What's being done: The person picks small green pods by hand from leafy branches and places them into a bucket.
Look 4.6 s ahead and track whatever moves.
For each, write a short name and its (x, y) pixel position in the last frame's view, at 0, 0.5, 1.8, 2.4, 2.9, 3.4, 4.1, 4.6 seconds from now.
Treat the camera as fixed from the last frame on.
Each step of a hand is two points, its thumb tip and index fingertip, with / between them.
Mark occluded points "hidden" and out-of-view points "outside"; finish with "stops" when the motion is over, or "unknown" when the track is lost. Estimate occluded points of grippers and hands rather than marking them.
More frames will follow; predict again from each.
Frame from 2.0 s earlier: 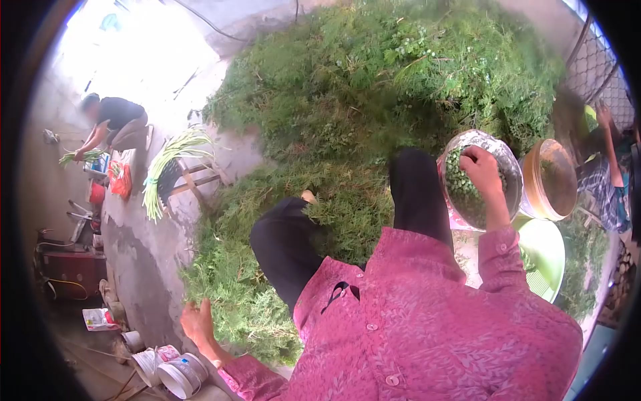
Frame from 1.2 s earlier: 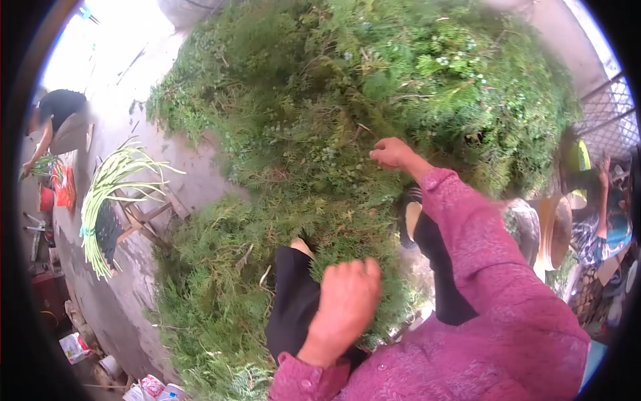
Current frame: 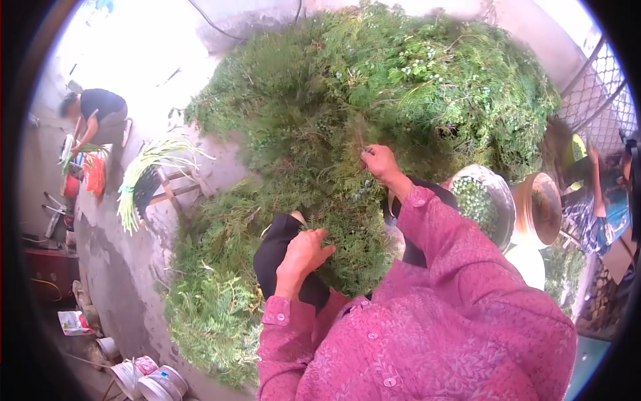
leafy cypress branch with green pods: (348, 182) (351, 225) (349, 215) (323, 231) (331, 237) (330, 259) (340, 279) (275, 271)
left hand: (332, 249)/(323, 236) (342, 199)/(308, 174) (161, 276)/(160, 247) (240, 277)/(257, 264) (294, 306)/(309, 289) (299, 373)/(282, 375) (361, 328)/(360, 309) (288, 322)/(292, 307)
right hand: (363, 155)/(363, 157) (365, 213)/(353, 210) (384, 176)/(390, 165) (360, 260)/(358, 216) (375, 250)/(365, 242) (373, 265)/(366, 259) (355, 317)/(343, 308) (357, 272)/(350, 229)

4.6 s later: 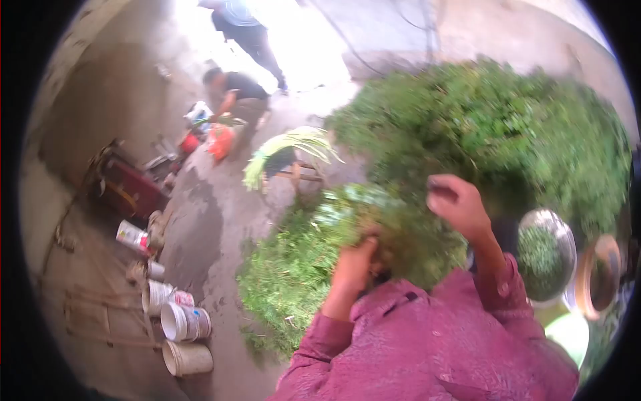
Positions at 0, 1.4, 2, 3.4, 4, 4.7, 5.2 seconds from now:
leafy cypress branch with green pods: (373, 226) (381, 228) (391, 234) (392, 234) (386, 234) (381, 233) (389, 231)
left hand: (373, 239)/(379, 233) (373, 239)/(382, 244) (379, 239)/(387, 247) (368, 235)/(375, 246) (352, 235)/(358, 247) (350, 231)/(361, 239) (365, 229)/(372, 238)
right hand: (430, 200)/(432, 180) (406, 225)/(410, 200) (424, 184)/(425, 179) (416, 211)/(411, 214) (432, 207)/(428, 209) (554, 210)/(557, 204) (440, 256)/(447, 219)

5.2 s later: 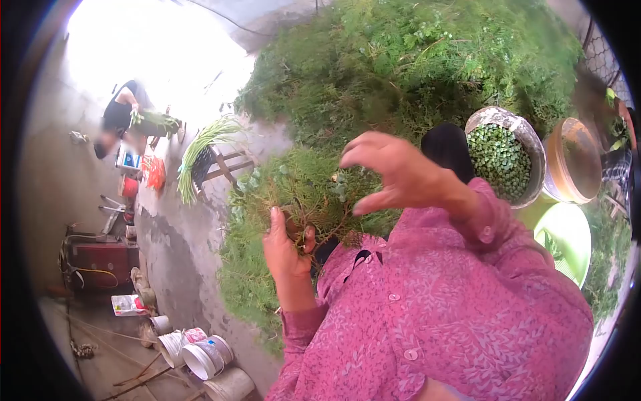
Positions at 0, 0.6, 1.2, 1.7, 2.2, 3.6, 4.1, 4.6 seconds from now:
leafy cypress branch with green pods: (301, 198) (290, 202) (301, 207) (303, 214) (288, 207) (296, 193) (281, 191) (291, 190)
left hand: (272, 208)/(286, 213) (286, 214)/(298, 217) (296, 217)/(302, 215) (317, 237)/(323, 212) (305, 226)/(304, 212) (307, 217)/(302, 209) (306, 213)/(306, 204) (306, 216)/(300, 212)
right hand: (360, 208)/(349, 162) (344, 216)/(332, 191) (345, 226)/(338, 205) (324, 205)/(320, 188) (327, 190)/(329, 175) (351, 137)/(342, 140) (340, 156)/(340, 155) (502, 101)/(501, 91)

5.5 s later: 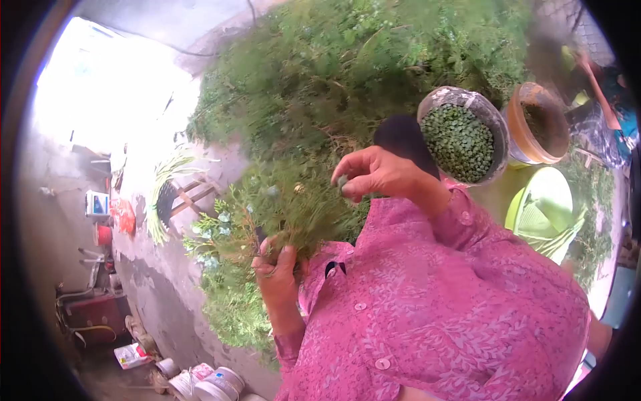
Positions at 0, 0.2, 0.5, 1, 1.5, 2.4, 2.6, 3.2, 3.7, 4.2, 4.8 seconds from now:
leafy cypress branch with green pods: (270, 216) (294, 212) (299, 214) (312, 191) (296, 210) (276, 231) (269, 248) (259, 244) (255, 241) (268, 239) (270, 234)
left hand: (289, 247)/(282, 236) (302, 243)/(297, 234) (298, 248)/(293, 238) (322, 226)/(317, 213) (316, 240)/(313, 229) (294, 264)/(298, 250) (286, 268)/(290, 256) (279, 273)/(275, 264) (283, 262)/(280, 253) (288, 262)/(285, 253) (285, 270)/(279, 259)
right hand: (346, 189)/(335, 185) (356, 194)/(350, 189) (411, 129)/(413, 122) (442, 123)/(441, 119) (330, 189)/(331, 169) (287, 180)/(282, 179) (285, 236)/(281, 228) (290, 201)/(306, 206) (254, 227)/(248, 218) (276, 240)/(272, 224) (298, 158)/(292, 155)

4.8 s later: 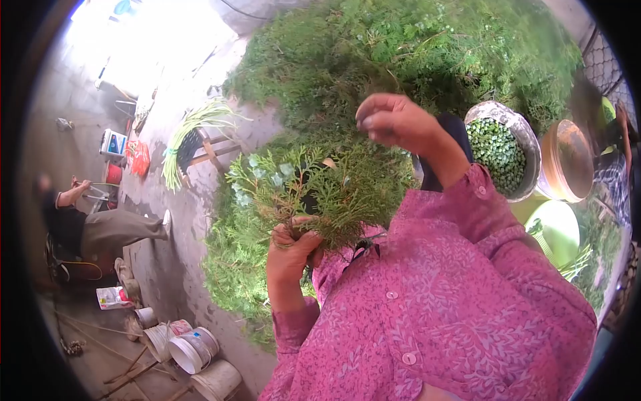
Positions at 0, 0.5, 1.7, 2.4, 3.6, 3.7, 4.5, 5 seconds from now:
leafy cypress branch with green pods: (312, 192) (316, 191) (336, 173) (363, 164) (354, 169) (355, 169) stops
left hand: (319, 233)/(316, 221) (327, 226)/(321, 212) (299, 192)/(328, 196) (333, 176)/(349, 187) (347, 185)/(355, 193) (347, 184)/(356, 193) (349, 193)/(352, 202) (347, 188)/(349, 196)
right hand: (365, 121)/(359, 117) (356, 172)/(351, 181) (375, 165)/(361, 163) (399, 166)/(391, 157) (383, 154)/(375, 135) (381, 152)/(378, 133) (377, 149)/(367, 119) (377, 127)/(372, 122)

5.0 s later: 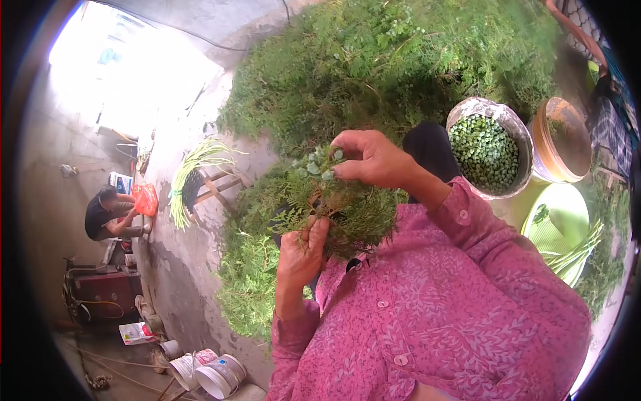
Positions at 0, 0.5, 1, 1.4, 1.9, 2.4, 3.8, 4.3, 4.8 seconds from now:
leafy cypress branch with green pods: (330, 203) (322, 206) (323, 205) (333, 199) (354, 196) (348, 204) (259, 242) (189, 276) hidden
left hand: (322, 221)/(328, 226) (310, 228)/(308, 235) (316, 227)/(313, 234) (321, 220)/(317, 227) (344, 214)/(339, 210) (335, 221)/(331, 219) (254, 236)/(272, 242) (193, 290)/(202, 276) (225, 305)/(246, 305)
right hand: (338, 163)/(334, 157) (346, 125)/(334, 129) (335, 168)/(331, 162) (468, 114)/(470, 101) (371, 168)/(348, 122) (352, 153)/(349, 136) (477, 109)/(485, 92) (422, 131)/(424, 119) (362, 113)/(365, 105)

